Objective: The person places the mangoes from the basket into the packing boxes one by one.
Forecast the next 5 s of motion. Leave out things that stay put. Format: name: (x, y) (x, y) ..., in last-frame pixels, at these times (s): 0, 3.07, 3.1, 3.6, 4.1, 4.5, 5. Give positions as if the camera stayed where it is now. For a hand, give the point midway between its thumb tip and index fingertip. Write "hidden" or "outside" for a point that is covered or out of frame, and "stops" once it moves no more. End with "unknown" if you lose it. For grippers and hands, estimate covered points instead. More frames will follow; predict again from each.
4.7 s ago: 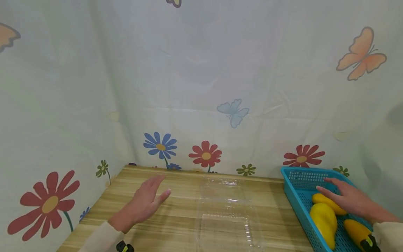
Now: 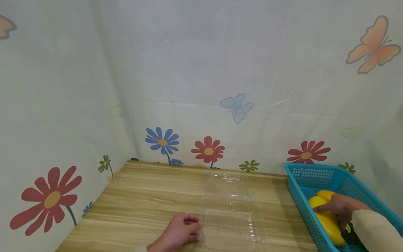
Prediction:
large bright yellow mango: (326, 219) hidden hidden (328, 207) (329, 199) (329, 192) (319, 190)

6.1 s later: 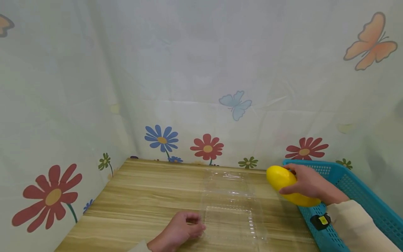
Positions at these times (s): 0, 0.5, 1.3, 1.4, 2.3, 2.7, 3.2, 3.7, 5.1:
large bright yellow mango: (292, 186) (279, 192) (260, 195) (257, 195) (244, 199) (238, 200) (232, 204) (231, 206) (228, 207)
right hand: (274, 178) (262, 185) (245, 191) (243, 191) (232, 196) (227, 198) (223, 203) stops

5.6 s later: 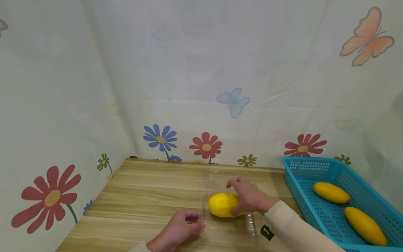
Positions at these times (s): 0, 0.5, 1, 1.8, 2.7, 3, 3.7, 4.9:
right hand: (224, 200) (231, 199) (227, 203) (218, 204) (220, 204) (220, 202) (223, 199) (265, 176)

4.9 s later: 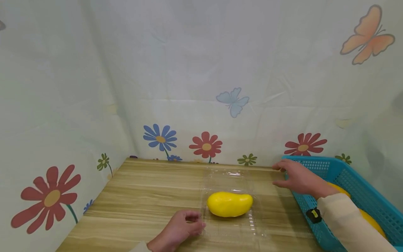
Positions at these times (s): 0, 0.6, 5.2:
right hand: (265, 176) (299, 176) unknown

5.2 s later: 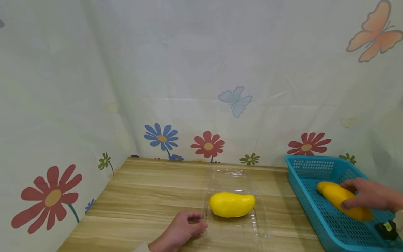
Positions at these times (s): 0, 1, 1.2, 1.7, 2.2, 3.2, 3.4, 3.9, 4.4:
orange-yellow mango: hidden (316, 200) (309, 200) (293, 201) (271, 204) (237, 215) (233, 217) (228, 221) (227, 222)

